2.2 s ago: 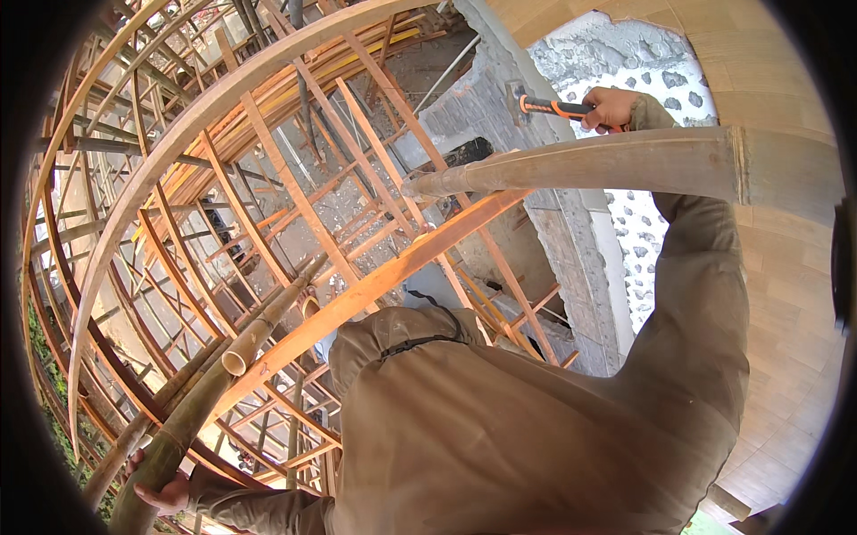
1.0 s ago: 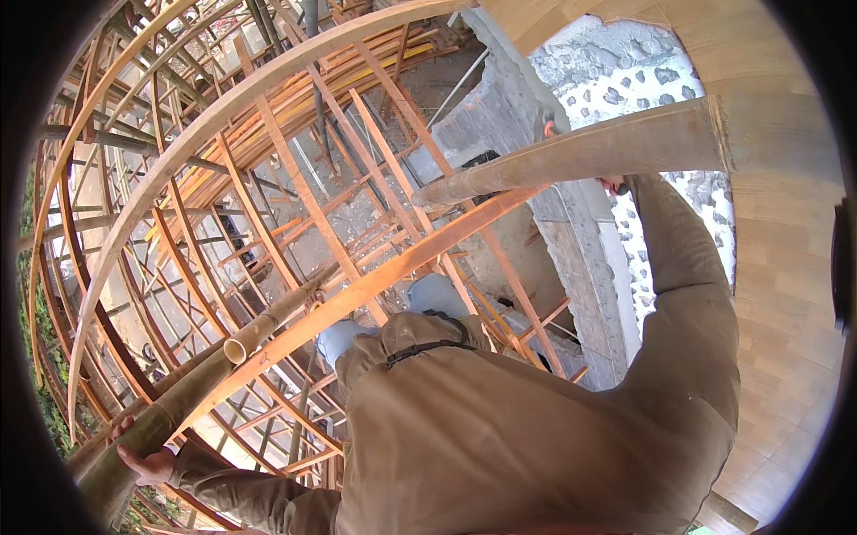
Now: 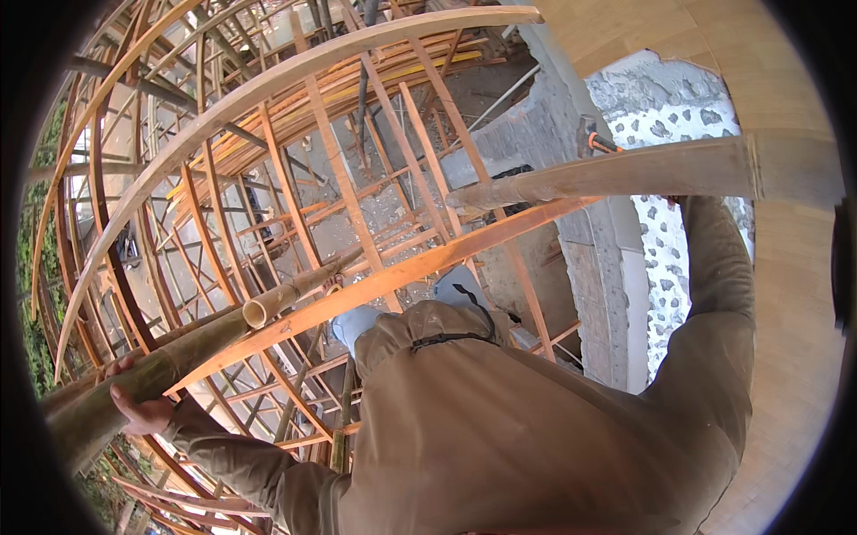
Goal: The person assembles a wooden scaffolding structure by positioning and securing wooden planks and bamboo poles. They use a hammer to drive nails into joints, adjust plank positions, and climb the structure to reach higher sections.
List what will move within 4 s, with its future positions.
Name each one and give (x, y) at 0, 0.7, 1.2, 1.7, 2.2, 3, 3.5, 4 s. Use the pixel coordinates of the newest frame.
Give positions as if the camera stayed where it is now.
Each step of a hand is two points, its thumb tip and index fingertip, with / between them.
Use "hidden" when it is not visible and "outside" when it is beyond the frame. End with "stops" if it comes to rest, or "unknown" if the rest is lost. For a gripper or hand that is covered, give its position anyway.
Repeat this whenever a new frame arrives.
small sledgehammer with orange and black handle: (605, 146) (614, 199) (594, 212) (580, 214) (576, 213) (583, 210) (571, 220) (635, 294)
left hand: (113, 384)/(106, 365) (124, 383)/(106, 375) (124, 409)/(117, 461) (422, 163)/(410, 132) (789, 183)/(789, 67) (789, 190)/(793, 159) (786, 187)/(788, 157) (783, 178)/(786, 147)
right hand: (643, 180)/(647, 183) (619, 207)/(610, 195) (589, 228)/(593, 233) (572, 221)/(572, 226) (562, 224)/(563, 222) (550, 227)/(548, 230) (539, 233)/(539, 239) (604, 268)/(603, 270)

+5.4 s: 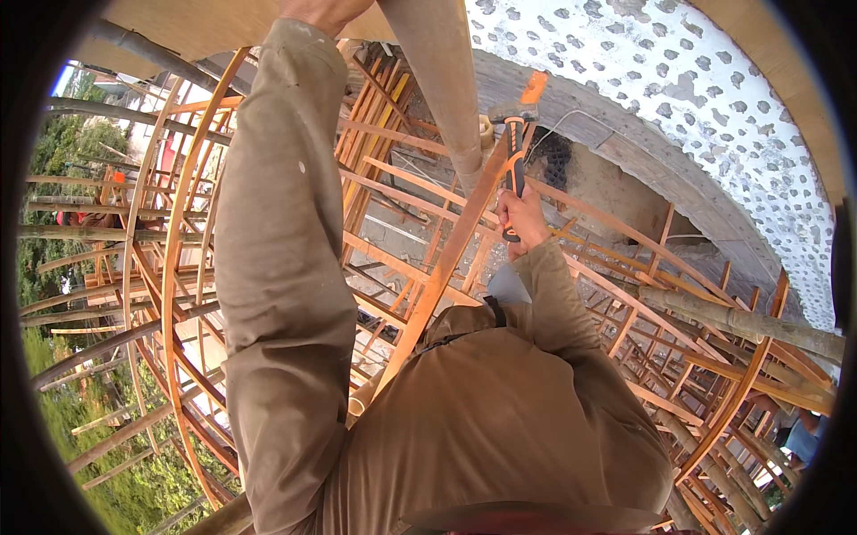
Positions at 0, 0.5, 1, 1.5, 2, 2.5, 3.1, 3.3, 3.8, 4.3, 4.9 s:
small sledgehammer with orange and black handle: (516, 154) (551, 160) (674, 180) (663, 166) (607, 151) (535, 162) (534, 154) (652, 159) (586, 162) (519, 161) (525, 166)
right hand: (495, 197)/(499, 197) (521, 175)/(529, 174) (630, 168)/(635, 167) (618, 174)/(621, 177) (579, 186)/(582, 185) (519, 202)/(523, 198) (520, 192)/(522, 191) (612, 173)/(615, 175) (560, 195)/(563, 197) (504, 198)/(508, 197) (510, 198)/(515, 197)

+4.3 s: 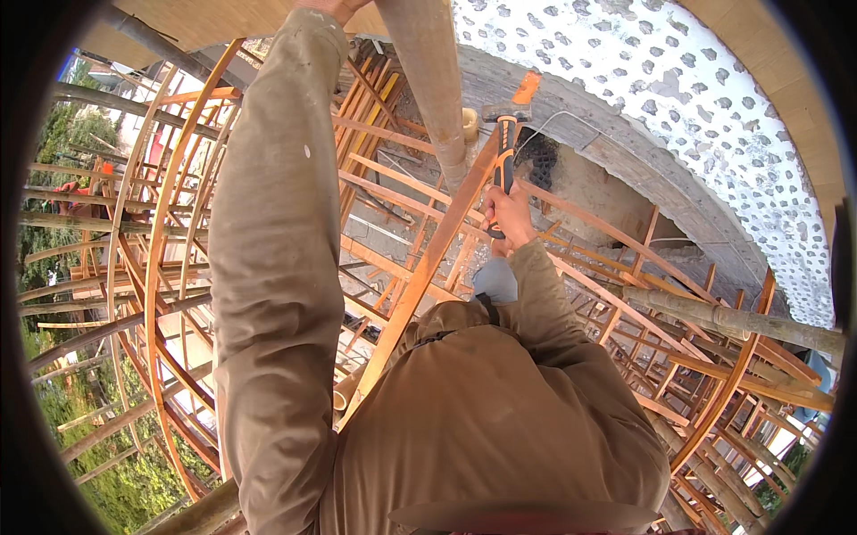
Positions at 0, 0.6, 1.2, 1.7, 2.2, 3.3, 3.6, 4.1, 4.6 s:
small sledgehammer with orange and black handle: (505, 152) (511, 157) (512, 165) (515, 193) (420, 154) (403, 211) (368, 196) (421, 234) (408, 240)
left hand: outside outside outside (404, 292)/(369, 281) (429, 307)/(410, 312) (440, 304)/(415, 302) (418, 310)/(382, 305) (421, 316)/(407, 324) (426, 312)/(414, 313)
right hand: (489, 189)/(494, 188) (496, 189)/(500, 188) (503, 199)/(509, 201) (534, 244)/(535, 226) (467, 173)/(475, 161) (450, 246)/(445, 234) (399, 244)/(392, 231) (437, 252)/(439, 243) (433, 253)/(426, 235)

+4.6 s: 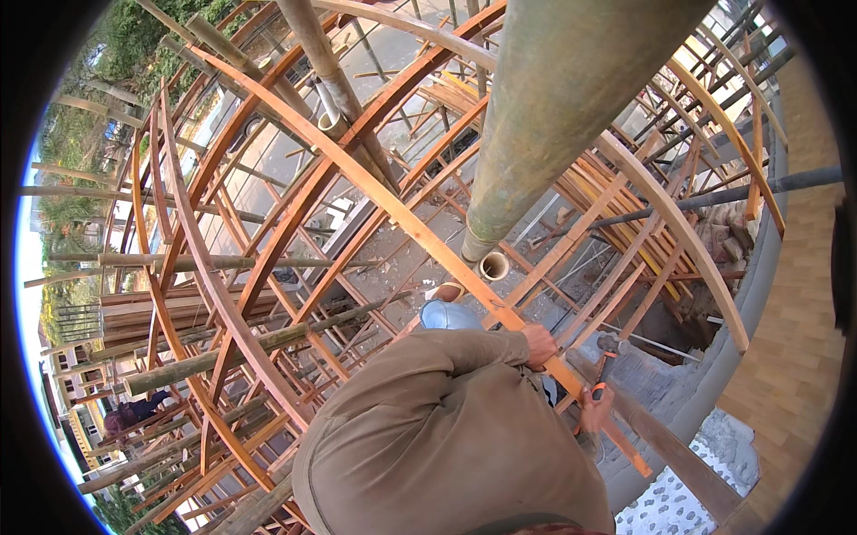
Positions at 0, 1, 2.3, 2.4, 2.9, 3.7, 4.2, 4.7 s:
small sledgehammer with orange and black handle: (601, 372) (599, 363) (617, 356) (617, 354) (611, 362) (597, 320) (579, 276) (616, 266)
left hand: (540, 368)/(539, 352) (535, 360)/(531, 337) (550, 355)/(559, 327) (553, 358)/(564, 328) (470, 343)/(461, 332) (454, 255)/(426, 225) (546, 175)/(524, 148) (529, 169)/(519, 157)
right hand: (586, 391)/(598, 386) (582, 382)/(595, 368) (602, 372)/(603, 369) (601, 372)/(603, 367) (598, 372)/(598, 378) (588, 330)/(588, 339) (562, 282)/(569, 292) (600, 269)/(603, 276)

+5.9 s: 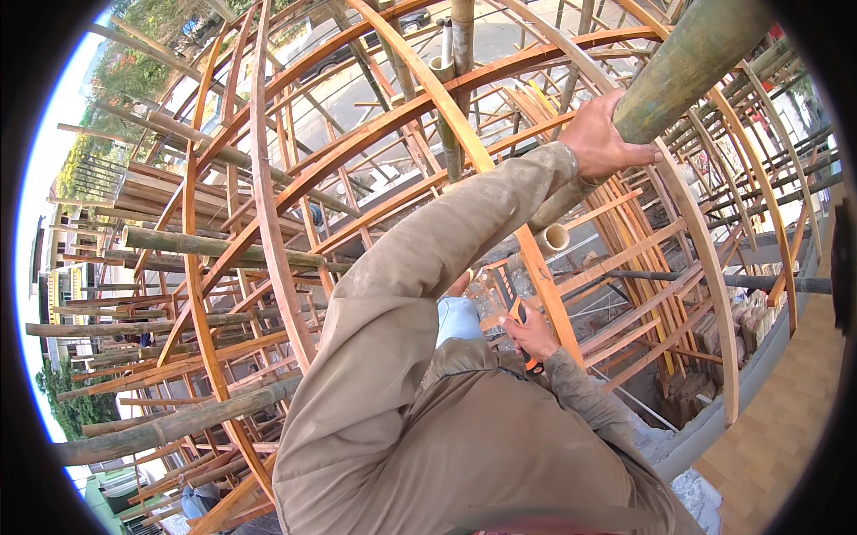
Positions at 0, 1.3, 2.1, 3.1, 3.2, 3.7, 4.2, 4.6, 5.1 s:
small sledgehammer with orange and black handle: (513, 302) (463, 228) (456, 235) (434, 196) (450, 216) (429, 191) (432, 165) (458, 217) (452, 223)
left hand: (663, 166)/(648, 105) (359, 159)/(332, 159) stops
right hand: (501, 321)/(507, 318) (459, 226)/(459, 233) (452, 218)/(454, 225) (424, 201)/(427, 205) (445, 215)/(447, 221) (416, 199)/(420, 201) (422, 188)/(425, 193) (460, 204)/(461, 210) (450, 206)/(451, 211)

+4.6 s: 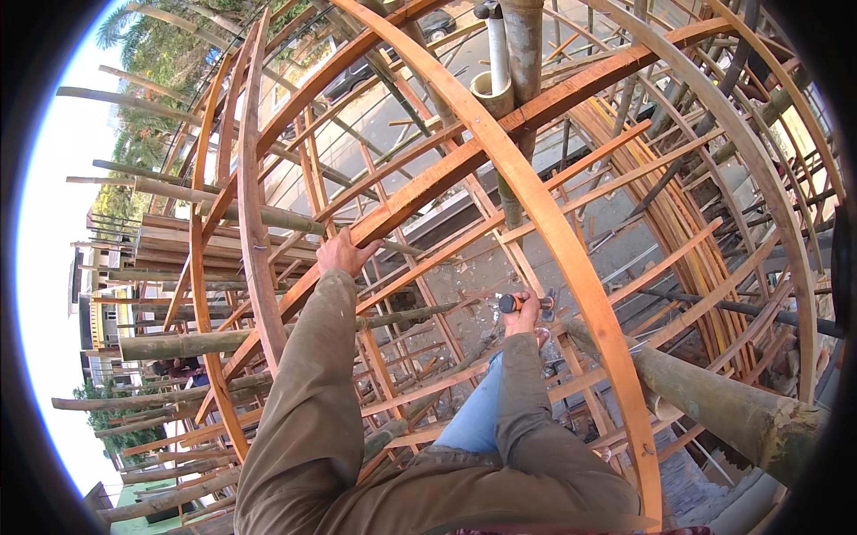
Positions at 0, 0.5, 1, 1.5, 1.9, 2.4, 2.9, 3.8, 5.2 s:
small sledgehammer with orange and black handle: (526, 304) (519, 313) (532, 311) (517, 292) (536, 270) (493, 249) (503, 273) (517, 275) (578, 484)
left hand: (382, 243)/(348, 242) (383, 243)/(351, 243) (383, 243)/(350, 244) (385, 243)/(352, 241) (385, 243)/(353, 243) (384, 244)/(352, 245) (384, 245)/(352, 244) (383, 246)/(352, 247) (491, 326)/(502, 329)
right hand: (528, 285)/(529, 295) (515, 290)/(516, 297) (526, 300)/(528, 308) (507, 299)/(508, 307) (517, 279)/(523, 276) (476, 286)/(481, 286) (485, 300)/(491, 296) (497, 305)/(502, 302) (567, 525)/(573, 508)

